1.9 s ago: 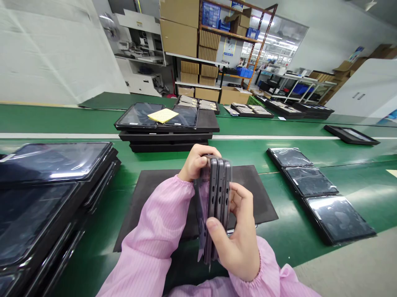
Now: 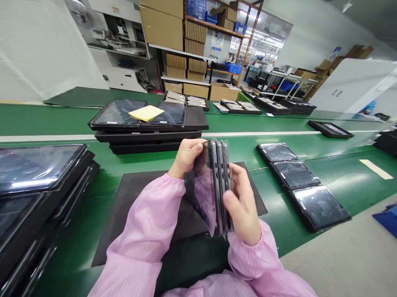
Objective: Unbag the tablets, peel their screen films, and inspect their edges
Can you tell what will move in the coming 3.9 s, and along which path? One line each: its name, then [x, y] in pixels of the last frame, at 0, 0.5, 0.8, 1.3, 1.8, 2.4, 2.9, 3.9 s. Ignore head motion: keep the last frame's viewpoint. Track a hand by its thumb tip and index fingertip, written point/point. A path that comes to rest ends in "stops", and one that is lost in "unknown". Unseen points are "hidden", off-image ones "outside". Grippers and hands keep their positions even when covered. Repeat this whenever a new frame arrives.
stack of three gray tablets: [214, 186] [216, 188] [195, 170] [189, 168] [189, 165] [191, 163] stops
right hand: [219, 187]/[219, 168] [208, 195]/[216, 167] [196, 206]/[195, 163] [199, 220]/[192, 168] [202, 194]/[190, 168] [208, 189]/[191, 169] [204, 190]/[193, 166] [205, 205]/[194, 165]

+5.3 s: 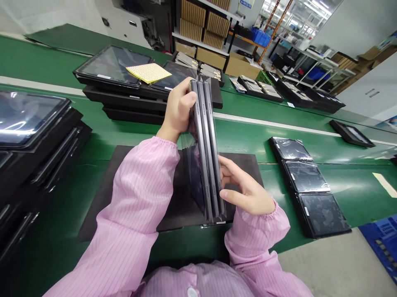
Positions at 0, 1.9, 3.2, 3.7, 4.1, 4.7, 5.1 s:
stack of three gray tablets: [204, 150] [209, 164] [210, 163] [210, 161] [210, 161] [213, 167] [217, 174]
left hand: [194, 92]/[193, 99] [210, 103]/[214, 103] [211, 101]/[212, 102] [212, 100]/[215, 103] [210, 100]/[216, 102] [213, 95]/[219, 105] [224, 101]/[225, 112]
right hand: [216, 193]/[207, 153] [212, 193]/[209, 148] [211, 166]/[213, 133] [208, 171]/[213, 132] [210, 170]/[213, 132] [215, 176]/[221, 143] [220, 179]/[230, 158]

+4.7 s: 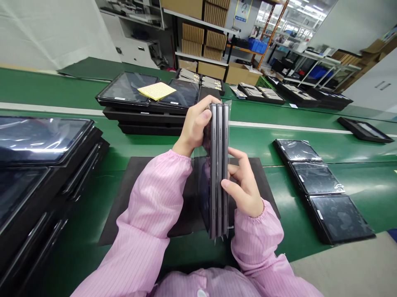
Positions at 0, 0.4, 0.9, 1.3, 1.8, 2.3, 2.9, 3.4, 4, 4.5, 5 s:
stack of three gray tablets: [216, 172] [220, 177] [220, 181] [221, 182] [222, 185] [223, 187] [223, 191] [215, 177] [216, 173] [216, 173] [215, 170]
left hand: [212, 109]/[219, 116] [221, 114]/[224, 121] [225, 116]/[230, 123] [228, 117]/[230, 124] [231, 120]/[232, 126] [235, 125]/[234, 129] [241, 128]/[237, 133] [214, 107]/[222, 118] [215, 107]/[222, 117] [213, 105]/[221, 117] [209, 103]/[216, 117]
right hand: [219, 180]/[223, 149] [223, 182]/[231, 162] [210, 187]/[230, 168] [227, 179]/[231, 168] [223, 183]/[234, 171] [222, 183]/[233, 174] [221, 184]/[237, 178] [226, 164]/[223, 153] [227, 160]/[223, 151] [225, 165]/[221, 152] [225, 164]/[218, 148]

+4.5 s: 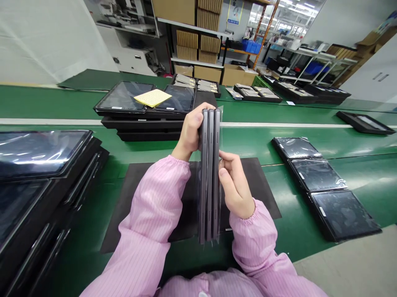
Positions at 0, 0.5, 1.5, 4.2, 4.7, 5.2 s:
stack of three gray tablets: [210, 176] [209, 173] [218, 178] [224, 171] [226, 165] [231, 163]
left hand: [202, 109]/[213, 120] [198, 108]/[209, 120] [210, 112]/[223, 122] [218, 119]/[218, 140] [210, 113]/[205, 140] [208, 116]/[206, 141]
right hand: [218, 167]/[214, 154] [219, 166]/[211, 150] [202, 184]/[217, 153] [246, 165]/[229, 167] [252, 172]/[229, 167] [264, 169]/[234, 165]

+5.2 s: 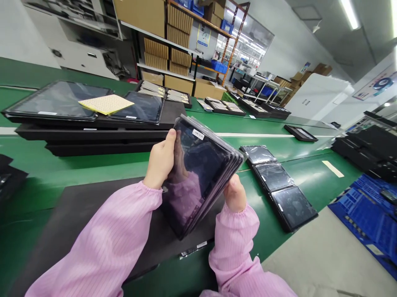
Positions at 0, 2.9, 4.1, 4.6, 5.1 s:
stack of three gray tablets: [198, 175] [197, 174] [194, 181] [196, 198] [198, 202]
left hand: [174, 128]/[172, 153] [178, 131]/[171, 148] [176, 134]/[172, 151] [183, 144]/[186, 155] [188, 148]/[194, 156]
right hand: [228, 178]/[203, 176] [204, 210]/[186, 190] [198, 215]/[184, 185] [193, 233]/[191, 211] [210, 215]/[198, 218]

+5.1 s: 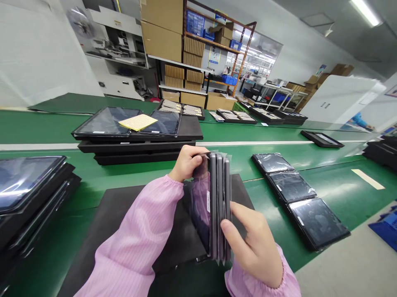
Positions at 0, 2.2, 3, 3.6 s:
stack of three gray tablets: [212, 205] [215, 174] [185, 197] [201, 208]
right hand: [222, 217]/[212, 219] [187, 203]/[226, 159] [152, 245]/[194, 180] [207, 212]/[212, 186]

